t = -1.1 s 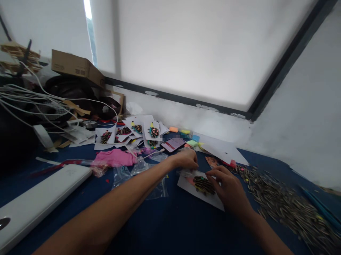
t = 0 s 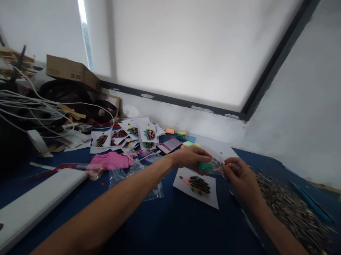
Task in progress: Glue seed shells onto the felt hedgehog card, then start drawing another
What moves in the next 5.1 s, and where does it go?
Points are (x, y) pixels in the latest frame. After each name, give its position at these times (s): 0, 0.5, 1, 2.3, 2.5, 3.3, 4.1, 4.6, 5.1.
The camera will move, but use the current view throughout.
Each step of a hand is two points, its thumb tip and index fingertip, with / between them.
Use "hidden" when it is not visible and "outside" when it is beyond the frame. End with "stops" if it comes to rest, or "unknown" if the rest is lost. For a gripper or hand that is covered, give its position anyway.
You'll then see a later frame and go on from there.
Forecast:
left hand: (212, 163)/(215, 161) (205, 167)/(211, 158) (210, 166)/(211, 164) (210, 166)/(212, 163) (211, 169)/(212, 163) (213, 165)/(211, 165) (217, 167)/(212, 166) (206, 154)/(209, 156) (224, 161)/(219, 167)
right hand: (220, 164)/(223, 165) (219, 168)/(219, 167) (219, 168)/(216, 166) (215, 168)/(212, 164) (215, 168)/(212, 164) (216, 171)/(212, 167) (215, 171)/(213, 169) (222, 163)/(222, 163) (219, 166)/(219, 164)

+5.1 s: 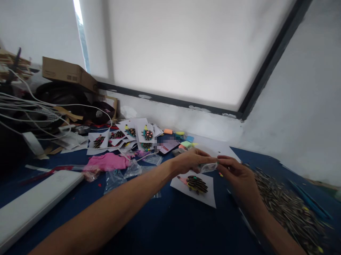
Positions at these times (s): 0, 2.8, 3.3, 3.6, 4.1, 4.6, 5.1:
small clear plastic bag of green clay: (207, 167) (202, 169) (200, 168) (201, 168) (185, 172) (180, 171) (179, 171)
left hand: (220, 160)/(216, 166) (218, 157)/(217, 167) (215, 155)/(217, 164) (215, 157)/(217, 165) (196, 167)/(195, 169) (187, 168)/(187, 170) (187, 168)/(187, 171)
right hand: (215, 165)/(216, 163) (213, 164)/(215, 158) (212, 166)/(214, 160) (213, 165)/(218, 164) (209, 173)/(208, 175) (206, 179)/(205, 182) (204, 178)/(202, 183)

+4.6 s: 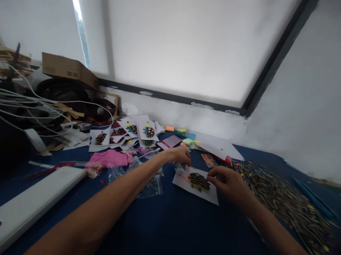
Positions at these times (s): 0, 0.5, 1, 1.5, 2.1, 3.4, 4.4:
small clear plastic bag of green clay: (182, 169) (182, 169) (182, 169) (182, 168) (182, 168) (213, 156) (212, 159)
left hand: (189, 166)/(189, 168) (189, 166)/(189, 169) (190, 166)/(189, 168) (190, 166)/(189, 168) (191, 165)/(190, 167) (213, 160)/(213, 160) (215, 154)/(213, 159)
right hand: (208, 176)/(208, 180) (206, 176)/(204, 180) (207, 176)/(204, 179) (206, 176)/(205, 181) (206, 175)/(206, 181) (220, 159)/(219, 169) (220, 163)/(228, 164)

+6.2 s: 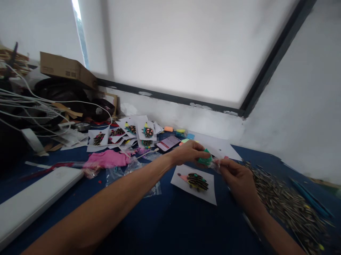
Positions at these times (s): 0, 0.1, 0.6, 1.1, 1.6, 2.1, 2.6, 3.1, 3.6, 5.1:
small clear plastic bag of green clay: (209, 161) (209, 162) (211, 162) (208, 165) (209, 166) (209, 164) (208, 166) (210, 165) (208, 168) (200, 166)
left hand: (214, 157)/(212, 160) (216, 156)/(212, 161) (211, 161)/(212, 159) (211, 159)/(209, 162) (216, 158)/(212, 166) (215, 164)/(211, 166) (213, 161)/(211, 163) (214, 162)/(214, 160) (216, 165)/(214, 166) (221, 160)/(214, 166)

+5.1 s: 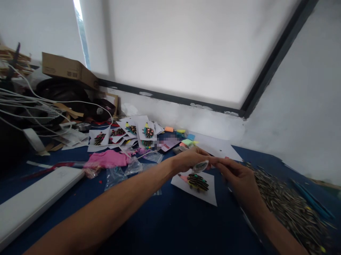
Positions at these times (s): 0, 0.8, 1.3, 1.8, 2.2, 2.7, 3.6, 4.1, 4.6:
small clear plastic bag of green clay: (200, 166) (197, 165) (197, 165) (194, 163) (192, 162) (193, 163) (194, 164) (194, 164) (202, 162)
right hand: (215, 164)/(212, 161) (221, 160)/(218, 159) (216, 163)/(217, 162) (214, 166)/(215, 168) (204, 176)/(203, 180) (199, 179)/(199, 181) (200, 179)/(200, 184) (200, 178)/(199, 181) (207, 165)/(209, 174)

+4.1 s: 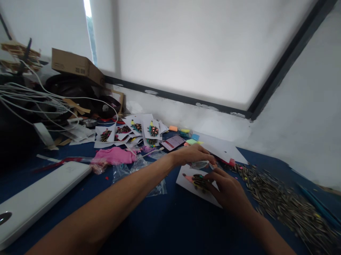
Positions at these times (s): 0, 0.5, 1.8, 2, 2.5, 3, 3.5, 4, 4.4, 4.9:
small clear plastic bag of green clay: (200, 165) (208, 164) (216, 165) (218, 166) (217, 169) (215, 167) (218, 163) (218, 165) stops
left hand: (218, 161)/(214, 166) (211, 155)/(216, 160) (219, 163)/(219, 161) (223, 159)/(218, 164) (222, 164)/(217, 167) (218, 165)/(217, 164) (219, 166)/(221, 162) (223, 159)/(224, 164) (223, 163)/(219, 164) (220, 163)/(217, 162)
right hand: (206, 179)/(204, 182) (214, 166)/(215, 176) (223, 168)/(222, 169) (225, 172)/(226, 174) (220, 167)/(218, 168) (221, 168)/(218, 165) (221, 168)/(218, 163) (221, 168)/(220, 165) (220, 169)/(219, 166) (220, 170)/(219, 169)

